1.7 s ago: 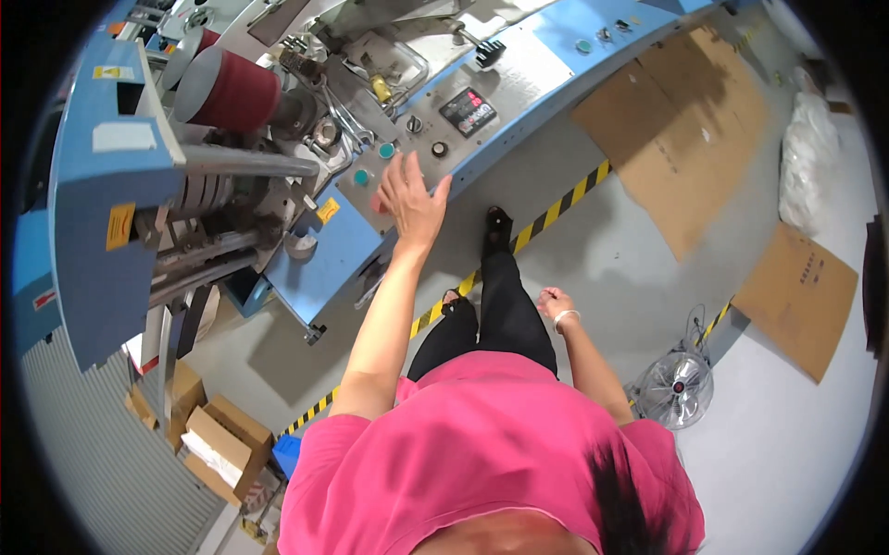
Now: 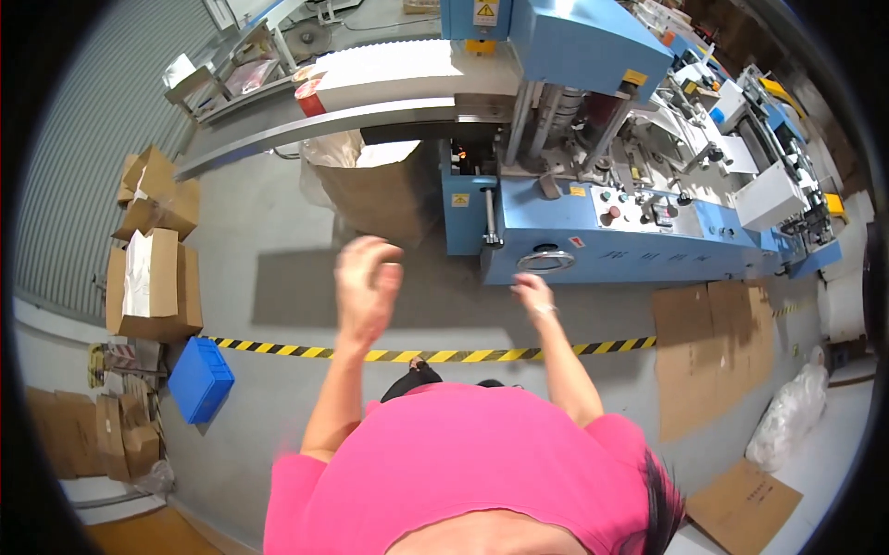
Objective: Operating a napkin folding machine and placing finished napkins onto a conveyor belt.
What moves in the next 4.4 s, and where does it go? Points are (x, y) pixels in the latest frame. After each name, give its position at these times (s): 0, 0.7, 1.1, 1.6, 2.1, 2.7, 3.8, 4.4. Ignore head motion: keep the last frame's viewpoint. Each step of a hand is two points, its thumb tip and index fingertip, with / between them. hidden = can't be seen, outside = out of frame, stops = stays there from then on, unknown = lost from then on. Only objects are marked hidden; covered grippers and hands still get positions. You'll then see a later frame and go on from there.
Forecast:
left hand: (395, 268)/(390, 257) (376, 326)/(374, 310) (480, 316)/(486, 295) (458, 346)/(454, 330) (441, 374)/(414, 348) (429, 378)/(429, 359) (358, 310)/(357, 314) (374, 310)/(377, 299)
right hand: (513, 291)/(515, 282) (487, 232)/(476, 224) (618, 327)/(613, 322) (541, 341)/(535, 340) (464, 365)/(484, 364) (465, 377)/(470, 368) (431, 377)/(434, 372) (399, 339)/(406, 330)

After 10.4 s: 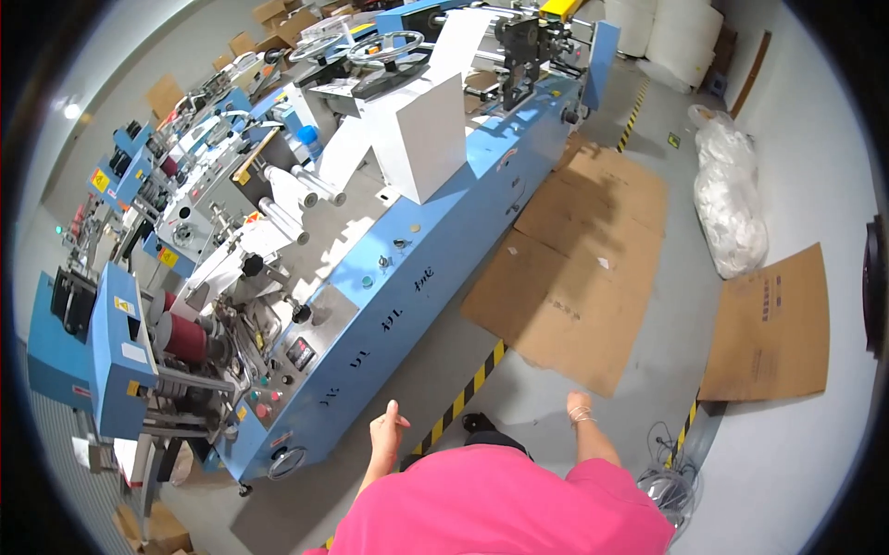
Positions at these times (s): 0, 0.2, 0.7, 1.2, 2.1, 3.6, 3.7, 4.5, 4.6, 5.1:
left hand: (393, 404)/(406, 425) (397, 421)/(400, 439) (414, 492)/(413, 501) (405, 506)/(400, 511) (402, 553)/(395, 554) outside outside outside outside (364, 549)/outside
right hand: (572, 391)/(569, 396) (539, 386)/(539, 393) (504, 400)/(502, 397) (485, 415)/(486, 413) (443, 450)/(444, 446) (473, 435)/(482, 439) (472, 436)/(482, 440) (464, 452)/(473, 457) (463, 460)/(470, 465) (473, 477)/(477, 481)

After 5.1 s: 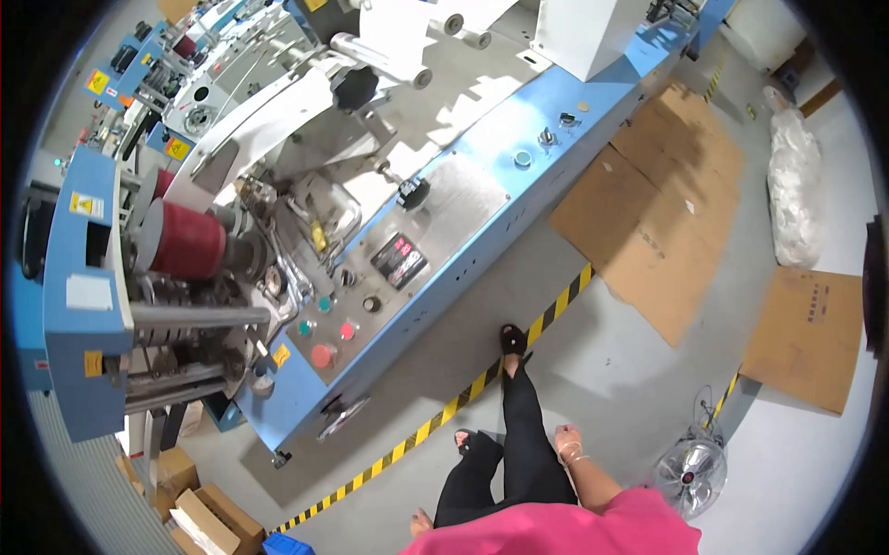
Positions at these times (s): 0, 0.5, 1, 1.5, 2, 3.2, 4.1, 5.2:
left hand: (417, 509)/(419, 517) (434, 477)/(434, 476) (426, 410)/(429, 413) (414, 428)/(421, 432) (391, 513)/(396, 512) (335, 511)/(341, 513) (303, 533)/(306, 534) (253, 505)/(253, 502)
right hand: (559, 427)/(559, 431) (576, 401)/(577, 411) (572, 388)/(574, 396) (563, 391)/(564, 398) (528, 429)/(533, 430) (382, 488)/(387, 484) (357, 453)/(356, 450) (232, 456)/(232, 447)

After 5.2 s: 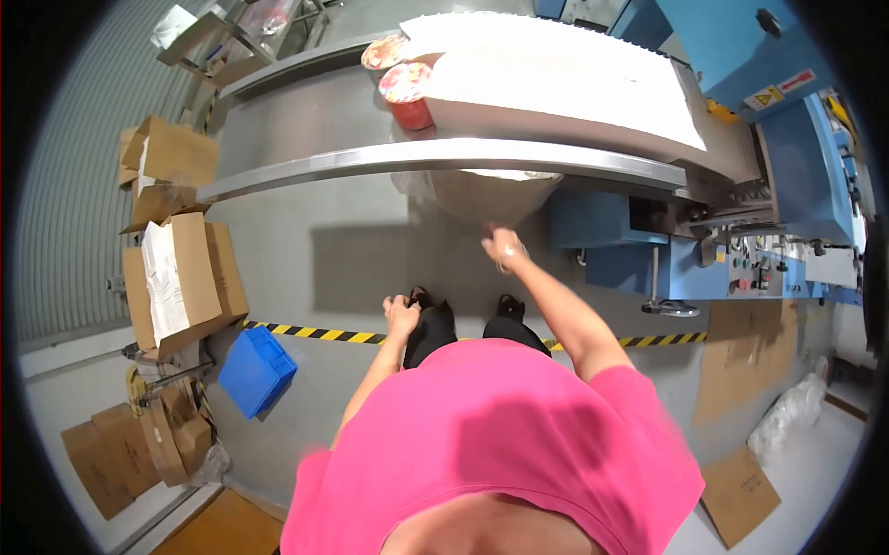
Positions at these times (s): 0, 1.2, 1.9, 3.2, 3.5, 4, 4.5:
red cup with colorful lid: (407, 94) (408, 85) (399, 107) (388, 117) stops
cup with orange patterned lid: (386, 54) (390, 57) (379, 36) stops
left hand: (415, 306)/(406, 300) (378, 92)/(374, 57) (399, 106)/(394, 94) (601, 76)/(616, 66) (595, 76)/(609, 66) (588, 73)/(597, 65) (587, 73)/(590, 65)
right hand: (484, 240)/(488, 230) (388, 124)/(386, 97) (416, 138)/(419, 94) (614, 112)/(621, 102) (644, 97)/(649, 92) (612, 71)/(619, 66) (609, 68)/(610, 69)

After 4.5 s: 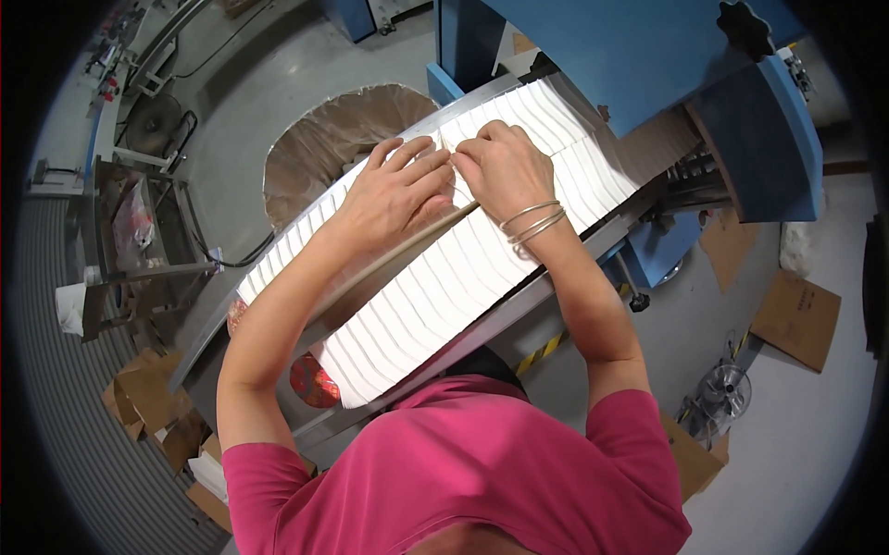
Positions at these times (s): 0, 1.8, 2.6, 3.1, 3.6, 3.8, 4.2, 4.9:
small bundle of white folded napkins: hidden hidden (447, 152) (444, 155) (453, 155) (453, 153) (460, 161) (594, 202)
left hand: (448, 200)/(444, 175) (447, 205)/(441, 180) (442, 204)/(443, 177) (443, 210)/(430, 196) (444, 206)/(428, 197) (447, 209)/(430, 196) (446, 207)/(434, 192) (442, 186)/(444, 169)
right hand: (467, 158)/(468, 152) (456, 162)/(458, 155) (453, 164)/(460, 140) (448, 162)/(447, 143) (448, 153)/(466, 141) (451, 152)/(465, 144) (449, 140)/(461, 129) (651, 223)/(644, 204)

